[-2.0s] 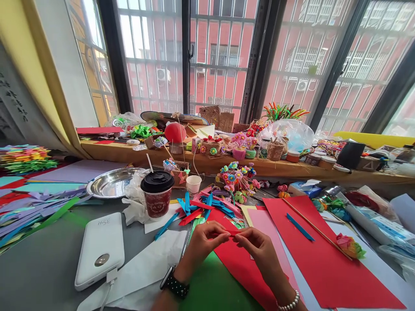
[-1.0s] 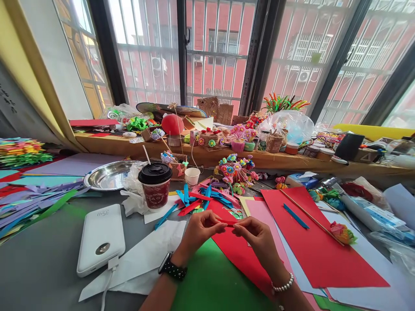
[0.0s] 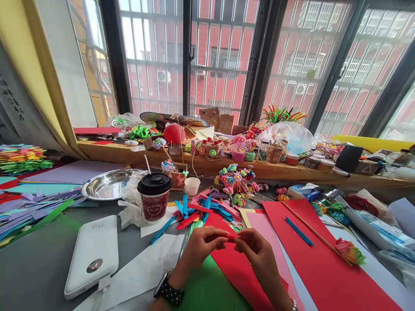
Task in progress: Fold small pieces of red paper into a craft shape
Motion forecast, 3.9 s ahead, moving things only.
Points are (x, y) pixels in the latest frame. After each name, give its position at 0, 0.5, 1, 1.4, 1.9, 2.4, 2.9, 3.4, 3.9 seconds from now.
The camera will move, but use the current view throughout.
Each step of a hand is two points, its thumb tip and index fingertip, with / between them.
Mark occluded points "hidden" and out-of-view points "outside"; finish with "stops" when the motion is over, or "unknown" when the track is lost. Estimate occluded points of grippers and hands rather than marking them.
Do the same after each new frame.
narrow folded red paper strip: (231, 238) (230, 237) (232, 237) (230, 245) (196, 215) hidden hidden hidden hidden
small red paper rectangle: hidden hidden hidden hidden (219, 230) (224, 233) (225, 235) (229, 247) (230, 236)
left hand: (227, 239)/(229, 235) (224, 237)/(226, 235) (225, 237)/(228, 236) (229, 247)/(231, 249) (199, 218)/(200, 206) (221, 254)/(223, 232) (215, 245)/(227, 239) (220, 231)/(222, 218) (217, 226)/(213, 223)
right hand: (238, 240)/(237, 238) (240, 240)/(237, 236) (241, 237)/(238, 241) (236, 244)/(234, 249) (251, 229)/(247, 225) (245, 237)/(241, 238) (242, 238)/(239, 234) (242, 238)/(243, 243) (244, 236)/(243, 244)

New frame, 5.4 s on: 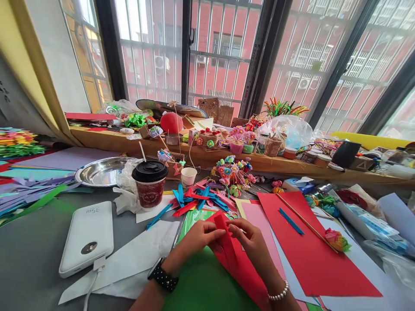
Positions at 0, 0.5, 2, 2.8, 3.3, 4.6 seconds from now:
small red paper rectangle: (225, 240) (229, 253) (222, 236) (221, 230) (223, 243) (224, 235)
left hand: (225, 230)/(225, 241) (230, 241)/(226, 250) (223, 226)/(216, 236) (219, 222)/(217, 228) (220, 239)/(221, 241) (216, 226)/(216, 231)
right hand: (232, 226)/(225, 226) (229, 229)/(226, 236) (225, 235)/(222, 244) (226, 234)/(227, 245) (228, 241)/(227, 249) (236, 230)/(233, 237)

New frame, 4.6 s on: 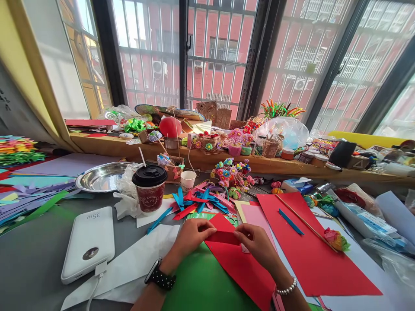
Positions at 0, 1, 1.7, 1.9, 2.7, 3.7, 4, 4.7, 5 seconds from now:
small red paper rectangle: (224, 237) (223, 243) (224, 243) (223, 245) (224, 234) (219, 220) (224, 232) (224, 244) (222, 241)
left hand: (216, 228)/(216, 234) (216, 235)/(215, 240) (221, 240)/(223, 245) (219, 238)/(222, 243) (215, 227)/(216, 232) (219, 220)/(219, 227) (225, 233)/(223, 242) (225, 233)/(223, 235) (224, 233)/(222, 235)
right hand: (236, 232)/(233, 238) (232, 237)/(230, 244) (230, 238)/(227, 245) (228, 237)/(227, 246) (236, 230)/(234, 237) (235, 226)/(230, 231) (232, 227)/(229, 234) (227, 236)/(225, 243) (226, 237)/(222, 242)

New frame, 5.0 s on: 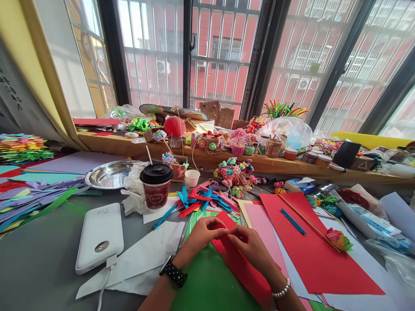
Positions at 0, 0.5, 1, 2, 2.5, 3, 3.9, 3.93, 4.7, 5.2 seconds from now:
small red paper rectangle: (226, 238) (226, 238) (226, 230) (226, 231) (229, 235) (229, 230) (227, 230) (227, 231) (228, 233) (228, 236)
left hand: (228, 231)/(226, 232) (225, 228)/(222, 231) (224, 221)/(223, 225) (214, 217)/(216, 221) (223, 228)/(227, 235) (208, 214)/(213, 218) (218, 223)/(221, 230) (219, 224)/(222, 230) (229, 242)/(234, 226) (237, 242)/(238, 231)
right hand: (229, 234)/(225, 239) (231, 233)/(228, 239) (236, 226)/(231, 230) (237, 225)/(234, 231) (234, 229)/(230, 235) (237, 226)/(234, 232) (240, 222)/(237, 225) (239, 222)/(236, 227) (237, 225)/(233, 229) (235, 229)/(233, 230)

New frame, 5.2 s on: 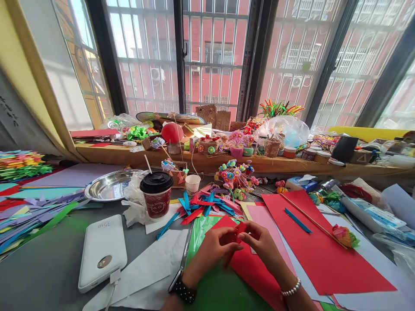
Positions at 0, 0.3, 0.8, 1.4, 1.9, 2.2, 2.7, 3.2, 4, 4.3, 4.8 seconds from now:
small red paper rectangle: (233, 240) (238, 242) (234, 248) (234, 246) (233, 250) (233, 251) (233, 255) (230, 260) (222, 255) (221, 251) (221, 266)
left hand: (242, 246)/(242, 234) (238, 237)/(243, 234) (235, 231)/(237, 233) (233, 225)/(233, 234) (235, 231)/(237, 236) (236, 232)/(236, 241) (239, 236)/(238, 244) (239, 241)/(234, 249) (232, 234)/(230, 242) (229, 232)/(231, 236) (235, 250)/(228, 258)
right hand: (239, 232)/(238, 233) (243, 228)/(240, 234) (240, 229)/(239, 227) (243, 236)/(234, 223) (240, 227)/(234, 229) (239, 228)/(235, 231) (241, 229)/(236, 234) (238, 229)/(239, 240) (235, 230)/(240, 245) (237, 230)/(239, 244) (234, 241)/(239, 253)

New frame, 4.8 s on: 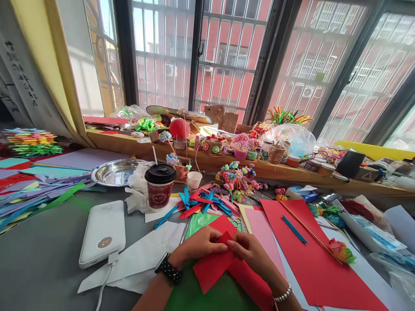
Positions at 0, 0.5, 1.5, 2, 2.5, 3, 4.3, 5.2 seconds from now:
small red paper rectangle: (215, 263) (229, 214) (229, 217) (230, 218) (229, 216) (228, 218) (220, 221) (221, 224)
left hand: (230, 249)/(222, 257) (231, 231)/(230, 231) (228, 228)/(224, 220) (231, 231)/(222, 215) (232, 237)/(224, 216) (235, 240)/(227, 217) (229, 232)/(224, 227) (231, 238)/(226, 227)
right hand: (230, 240)/(233, 253) (239, 226)/(239, 233) (234, 238)/(228, 237) (234, 229)/(232, 236) (233, 230)/(235, 221) (235, 228)/(233, 238) (228, 238)/(229, 249) (233, 232)/(232, 243)

